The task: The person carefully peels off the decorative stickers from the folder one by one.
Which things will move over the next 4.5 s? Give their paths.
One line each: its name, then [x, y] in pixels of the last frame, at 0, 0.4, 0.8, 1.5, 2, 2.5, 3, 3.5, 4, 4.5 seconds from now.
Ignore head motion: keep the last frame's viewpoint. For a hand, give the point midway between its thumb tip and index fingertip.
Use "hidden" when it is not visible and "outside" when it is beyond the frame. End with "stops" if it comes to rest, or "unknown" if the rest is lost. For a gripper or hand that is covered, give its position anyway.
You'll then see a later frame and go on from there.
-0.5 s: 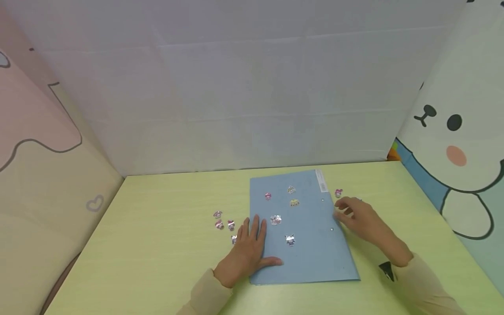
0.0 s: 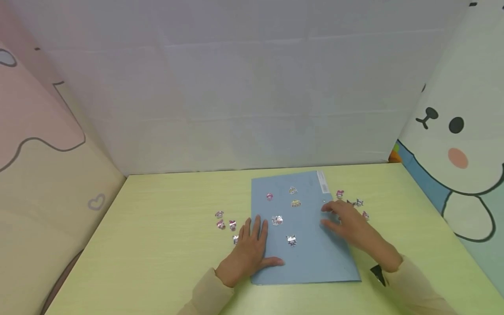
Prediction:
dark-eared character sticker: [291, 240] [291, 240] [291, 240] [291, 240] [292, 240] [290, 239] [298, 235] [309, 231] [320, 230] [330, 227]
right hand: [321, 218] [307, 225] [300, 232] [293, 240] [293, 240] [292, 237] [299, 232] [311, 229] [322, 229] [333, 226]

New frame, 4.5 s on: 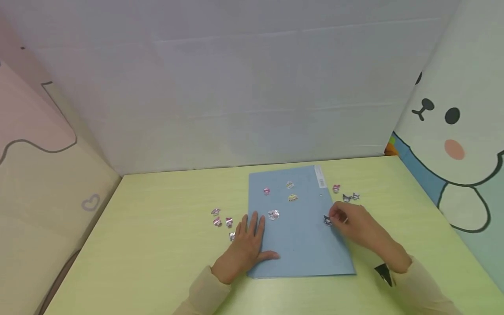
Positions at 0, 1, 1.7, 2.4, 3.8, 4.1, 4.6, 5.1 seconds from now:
dark-eared character sticker: [328, 220] [358, 219] [363, 223] stops
right hand: [330, 220] [361, 216] [366, 220] [356, 216] [304, 208] [297, 209] [285, 213] [278, 213]

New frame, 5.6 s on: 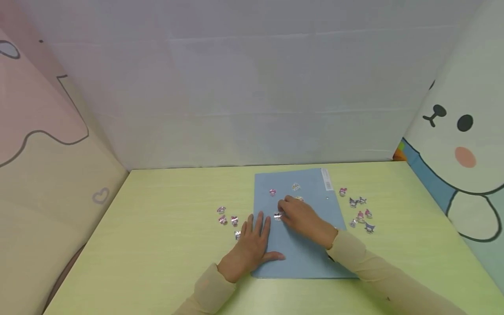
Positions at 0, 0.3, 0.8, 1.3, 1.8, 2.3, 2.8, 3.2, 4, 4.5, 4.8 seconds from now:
pink and purple character sticker: [278, 216] [279, 216] [285, 212] [301, 208] [317, 212] [328, 214] [339, 215] [349, 219] [363, 234] stops
right hand: [281, 214] [281, 213] [286, 211] [303, 208] [318, 210] [329, 213] [341, 215] [352, 220] [367, 233] stops

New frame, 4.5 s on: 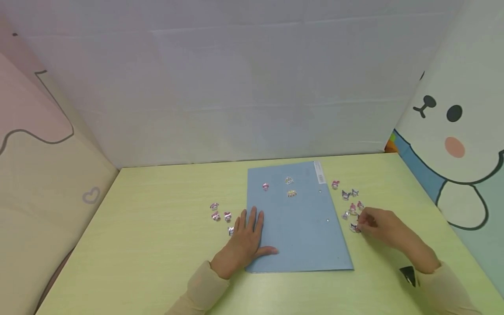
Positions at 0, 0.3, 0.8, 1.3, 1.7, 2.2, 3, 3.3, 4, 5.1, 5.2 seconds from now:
right hand: [360, 227] [357, 227] [347, 218] [336, 204] [330, 200] [320, 197] [307, 195] [300, 196] [293, 195] stops

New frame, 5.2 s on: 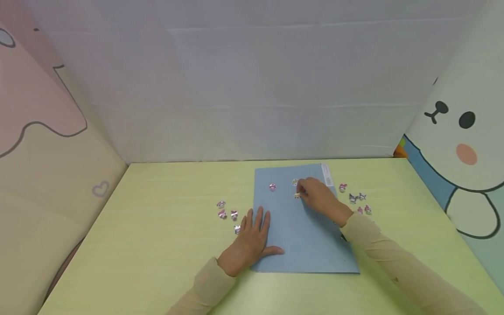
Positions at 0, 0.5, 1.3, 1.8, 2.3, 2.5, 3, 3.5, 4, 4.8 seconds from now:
yellow character sticker: [298, 195] [299, 195] [306, 192] [314, 191] [323, 192] [326, 193] [332, 194] [343, 198] [349, 205] [349, 208]
right hand: [299, 193] [300, 192] [308, 189] [317, 189] [327, 190] [329, 191] [337, 192] [347, 196] [352, 202] [351, 207]

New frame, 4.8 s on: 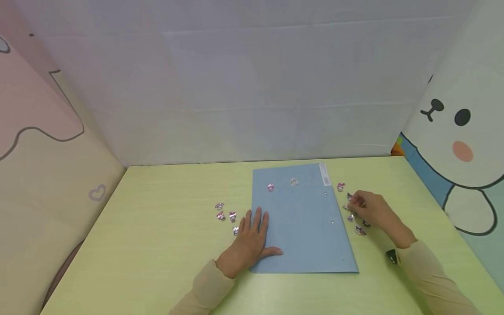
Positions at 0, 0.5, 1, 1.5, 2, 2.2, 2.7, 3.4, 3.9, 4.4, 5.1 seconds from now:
right hand: [350, 206] [347, 206] [342, 206] [335, 206] [328, 212] stops

